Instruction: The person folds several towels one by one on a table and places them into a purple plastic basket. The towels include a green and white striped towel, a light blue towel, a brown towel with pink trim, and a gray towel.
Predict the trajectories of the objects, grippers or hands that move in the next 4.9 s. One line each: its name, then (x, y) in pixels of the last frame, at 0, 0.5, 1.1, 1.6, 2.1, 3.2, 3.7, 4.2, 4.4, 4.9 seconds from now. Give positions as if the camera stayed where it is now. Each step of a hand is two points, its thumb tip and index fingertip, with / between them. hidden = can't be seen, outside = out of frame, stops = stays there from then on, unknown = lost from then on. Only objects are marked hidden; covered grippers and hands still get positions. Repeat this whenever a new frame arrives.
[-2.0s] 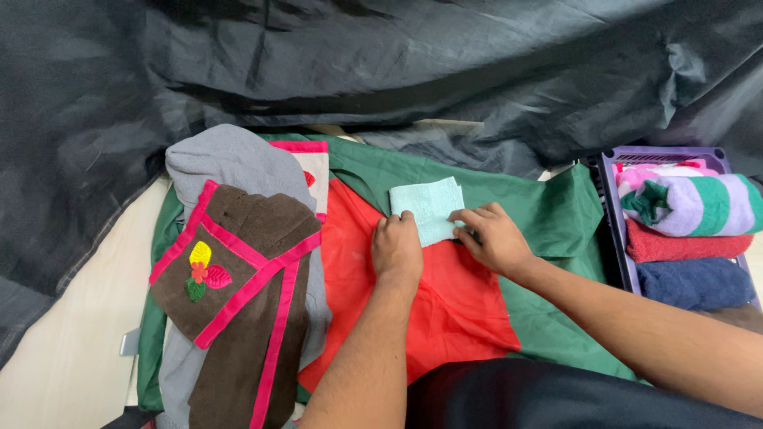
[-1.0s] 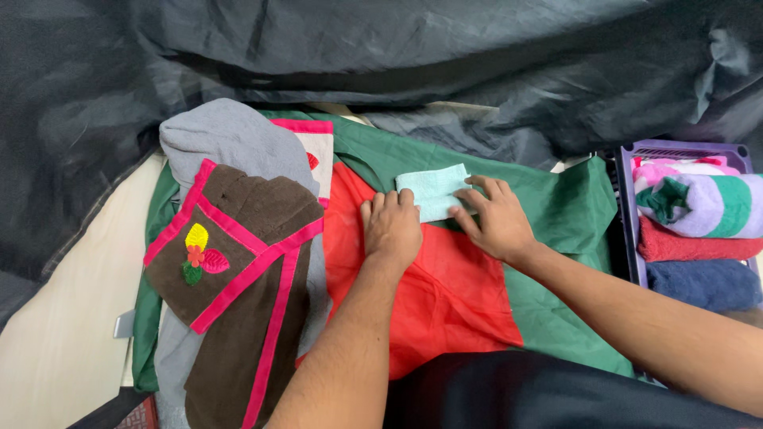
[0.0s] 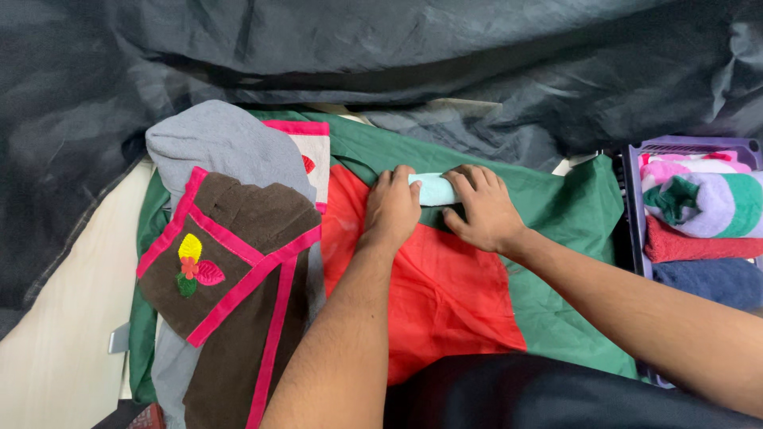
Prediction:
light blue towel: (434, 189) (452, 193) (489, 221) (489, 226) (546, 260) outside outside outside outside outside
left hand: (419, 182)/(411, 170) (457, 189)/(437, 163) (463, 211)/(441, 188) (459, 196)/(427, 194) (480, 221)/(456, 220) (693, 257)/(659, 225) (715, 263)/(714, 229) (726, 257)/outside (706, 264)/(740, 244) (698, 257)/(725, 237)
right hand: (449, 214)/(447, 176) (464, 216)/(466, 192) (511, 202)/(499, 191) (501, 224)/(500, 200) (525, 256)/(518, 220) (736, 260)/(721, 231) outside outside outside (761, 233)/outside

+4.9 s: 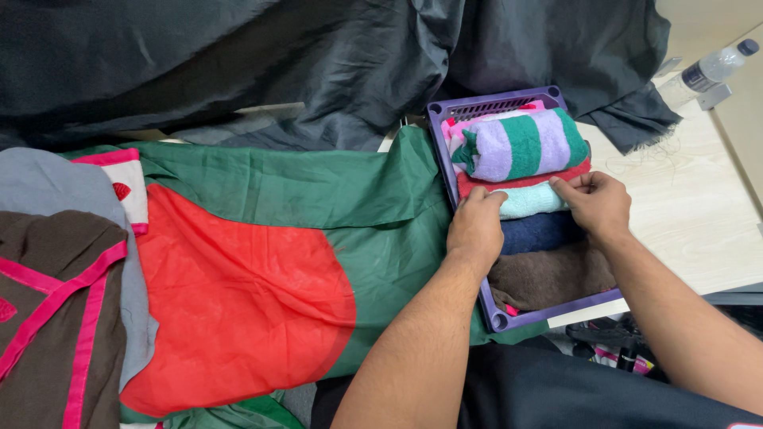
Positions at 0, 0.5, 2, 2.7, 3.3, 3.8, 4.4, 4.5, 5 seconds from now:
light blue towel: (531, 200) (522, 197) (535, 185) stops
brown towel with pink trim: (57, 312) (57, 312) (57, 312) (40, 332) (8, 341) (24, 329) (21, 330) (13, 332) outside
left hand: (487, 218)/(505, 195) (498, 227)/(496, 189) (197, 282)/(195, 269) (74, 299)/(116, 294) (30, 301)/(83, 293) (62, 303)/(115, 303) (55, 299)/(90, 296) (50, 301)/(83, 297) outside
right hand: (553, 183)/(570, 191) (552, 170)/(573, 177) (227, 284)/(232, 278) (192, 284)/(197, 280) (195, 281)/(200, 276) (211, 280)/(214, 275) (217, 289)/(220, 286) (219, 289)/(223, 286) (200, 281)/(204, 277)

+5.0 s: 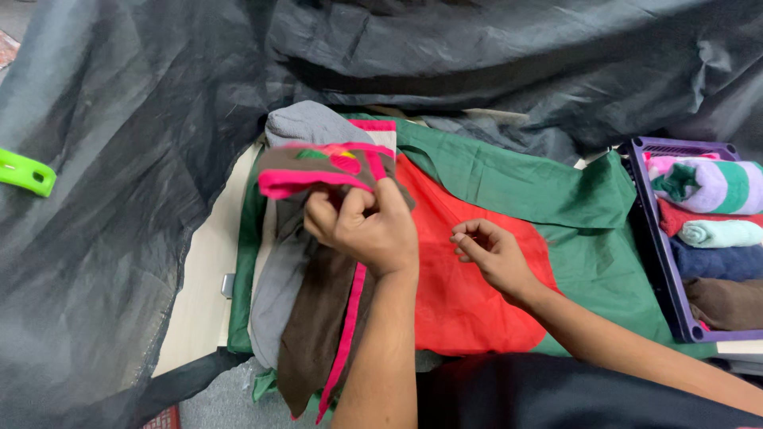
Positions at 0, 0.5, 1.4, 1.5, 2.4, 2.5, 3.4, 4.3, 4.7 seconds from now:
brown towel with pink trim: (328, 250) (400, 272) outside outside outside outside outside (705, 400) (682, 385)
left hand: (374, 185)/(376, 203) (519, 191)/(485, 218) (692, 339)/(694, 319) (709, 346)/(710, 329) (726, 398)/(711, 367) (731, 409)/(709, 377) outside/(727, 386) (665, 349)/(658, 320) (631, 357)/(629, 328)
right hand: (459, 236)/(454, 234) (513, 215)/(485, 208) outside outside (759, 367)/(737, 308) (762, 363)/(740, 319) outside/(743, 319) (725, 337)/(687, 298) (720, 328)/(679, 289)

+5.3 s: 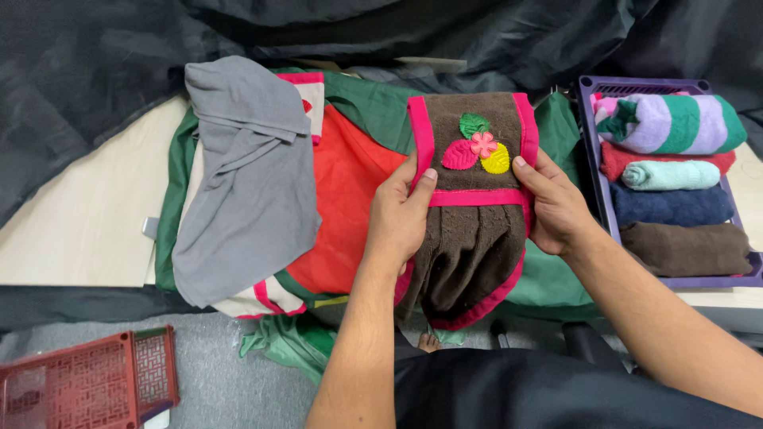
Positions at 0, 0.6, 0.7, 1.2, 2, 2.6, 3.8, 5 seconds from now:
brown towel with pink trim: (469, 209) (423, 211) (423, 216) (424, 213) (423, 215) (421, 215) (427, 231) (424, 232)
left hand: (431, 173)/(431, 146) (393, 159)/(390, 141) (390, 172)/(383, 152) (387, 180)/(379, 158) (392, 197)/(390, 187) (371, 289)/(361, 283) (344, 289)/(342, 302) (348, 230)/(322, 235)
right hand: (519, 159)/(498, 138) (455, 159)/(450, 152) (453, 163)/(447, 155) (450, 169)/(464, 155) (456, 198)/(463, 177) (487, 269)/(496, 265) (523, 278)/(527, 290) (520, 222)/(520, 222)

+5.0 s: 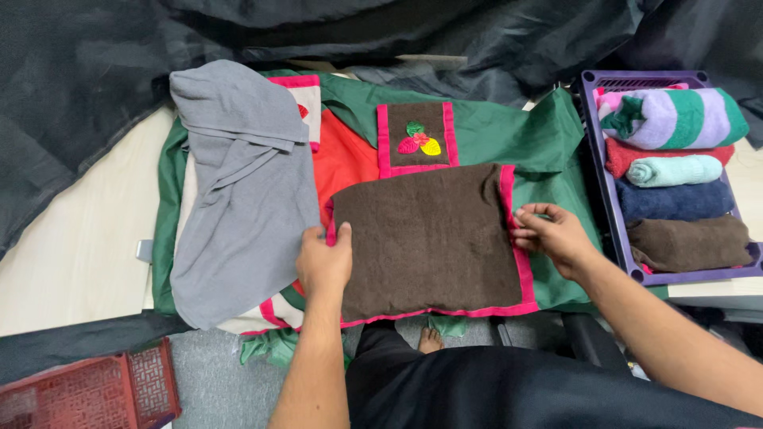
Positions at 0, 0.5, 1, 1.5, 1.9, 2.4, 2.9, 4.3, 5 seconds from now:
brown towel with pink trim: (424, 226) (429, 229) (452, 233) (482, 281) (470, 243) (430, 202) (430, 214) (435, 203) (447, 197)
left hand: (346, 227)/(319, 232) (352, 264)/(330, 255) (351, 295)/(367, 255) (375, 373)/(381, 343) (377, 278)/(387, 275) (354, 205)/(347, 206) (346, 199)/(330, 192) (395, 127)/(395, 121) (436, 113)/(421, 111)
right hand: (522, 212)/(521, 210) (519, 235)/(512, 234) (569, 235)/(553, 221) (638, 302)/(627, 301) (643, 237)/(632, 240) (508, 186)/(504, 191) (517, 196)/(540, 196) (452, 125)/(461, 119) (479, 149)/(478, 137)

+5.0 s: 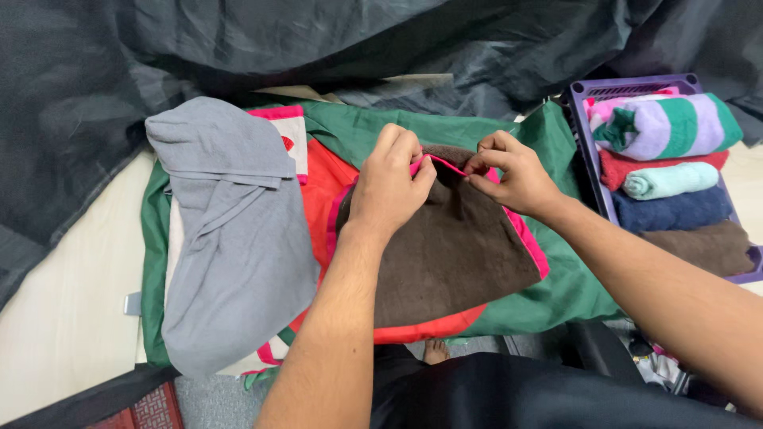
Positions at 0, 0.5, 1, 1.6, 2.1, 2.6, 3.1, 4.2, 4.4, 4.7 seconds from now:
brown towel with pink trim: (444, 238) (519, 277) (585, 335) (605, 194) (459, 170) (445, 207) (441, 208) (435, 198) stops
left hand: (425, 158)/(410, 157) (504, 216)/(477, 218) (590, 308)/(562, 282) (674, 17)/outside (464, 234)/(462, 218) (434, 302)/(423, 290) (387, 160)/(379, 164) (359, 155)/(345, 144) (393, 178)/(375, 165) (371, 209)/(354, 195)
right hand: (471, 182)/(470, 170) (593, 196)/(602, 179) (713, 261)/(688, 243) outside (548, 218)/(544, 208) (501, 283)/(504, 275) (495, 145)/(493, 133) (515, 139)/(517, 129) (493, 167)/(491, 153) (504, 190)/(508, 178)

